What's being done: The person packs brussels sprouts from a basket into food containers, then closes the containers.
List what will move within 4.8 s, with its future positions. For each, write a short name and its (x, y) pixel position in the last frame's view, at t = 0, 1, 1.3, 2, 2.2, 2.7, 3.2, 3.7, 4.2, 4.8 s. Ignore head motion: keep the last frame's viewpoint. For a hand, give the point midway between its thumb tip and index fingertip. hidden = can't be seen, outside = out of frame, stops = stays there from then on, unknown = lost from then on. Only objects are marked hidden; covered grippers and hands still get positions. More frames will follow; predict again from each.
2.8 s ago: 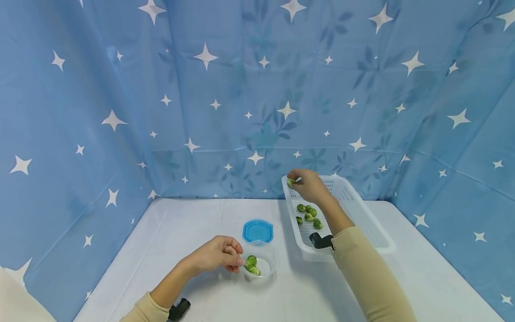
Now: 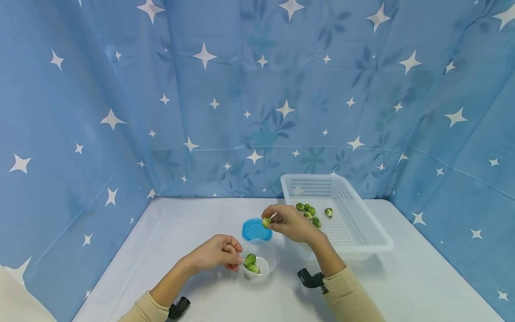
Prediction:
brussels sprout: (266, 223) (259, 245) (259, 250) (259, 258) (259, 259) (260, 263) (263, 267) stops
right hand: (268, 224) (261, 247) (260, 252) (261, 260) (262, 262) (263, 268) (264, 266) (265, 265) (264, 269) (259, 258)

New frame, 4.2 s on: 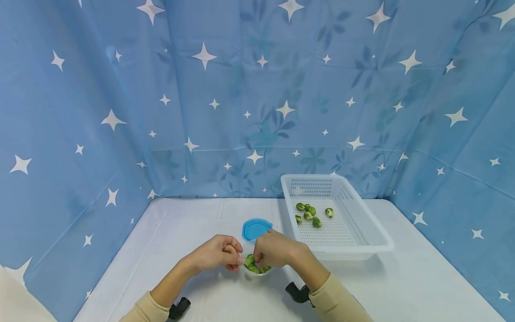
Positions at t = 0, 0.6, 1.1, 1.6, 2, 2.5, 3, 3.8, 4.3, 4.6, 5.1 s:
right hand: (264, 269) (259, 258) (260, 233) (264, 213) (272, 198) (284, 189) (294, 186) (299, 186) (300, 192) (301, 195) (305, 202)

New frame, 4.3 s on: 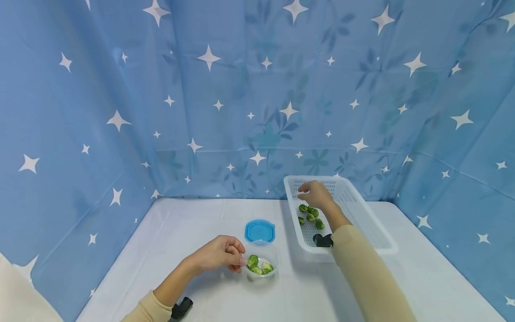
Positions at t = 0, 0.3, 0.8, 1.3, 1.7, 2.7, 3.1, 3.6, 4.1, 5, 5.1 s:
brussels sprout: (315, 213) (315, 213) (315, 213) (315, 213) (313, 212) (313, 201) (306, 188) (292, 181) (279, 184) (271, 201) (270, 203)
right hand: (303, 194) (304, 196) (307, 203) (313, 210) (317, 210) (318, 200) (307, 188) (292, 183) (279, 186) (271, 203) (271, 205)

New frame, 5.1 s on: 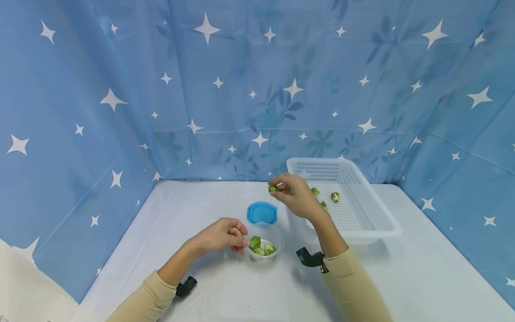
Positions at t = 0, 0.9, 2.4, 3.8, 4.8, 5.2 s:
brussels sprout: (273, 189) (268, 204) (264, 229) (264, 238) stops
right hand: (273, 191) (269, 205) (267, 232) (267, 241) stops

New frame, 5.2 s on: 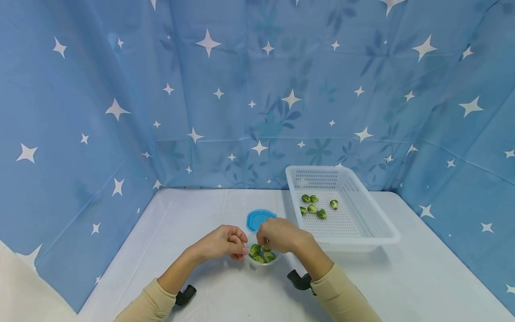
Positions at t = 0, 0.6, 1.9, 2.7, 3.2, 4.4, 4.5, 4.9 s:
right hand: (269, 247) (267, 248) (266, 215) (282, 184) (295, 174) (309, 185) (309, 188) (310, 194)

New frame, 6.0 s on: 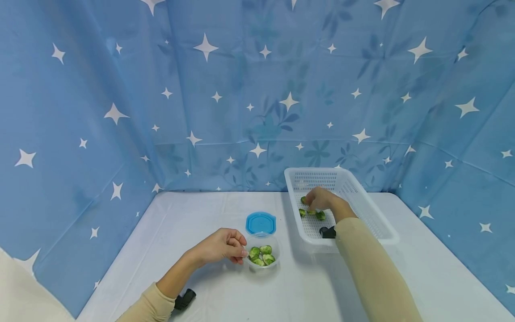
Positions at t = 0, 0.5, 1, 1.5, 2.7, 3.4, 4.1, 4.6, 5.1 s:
brussels sprout: (311, 211) (311, 211) (311, 212) (310, 213) (305, 185) (282, 180) (269, 197) (266, 210) (266, 224)
right hand: (310, 208) (312, 212) (312, 212) (312, 212) (307, 183) (283, 182) (271, 201) (268, 213) (267, 226)

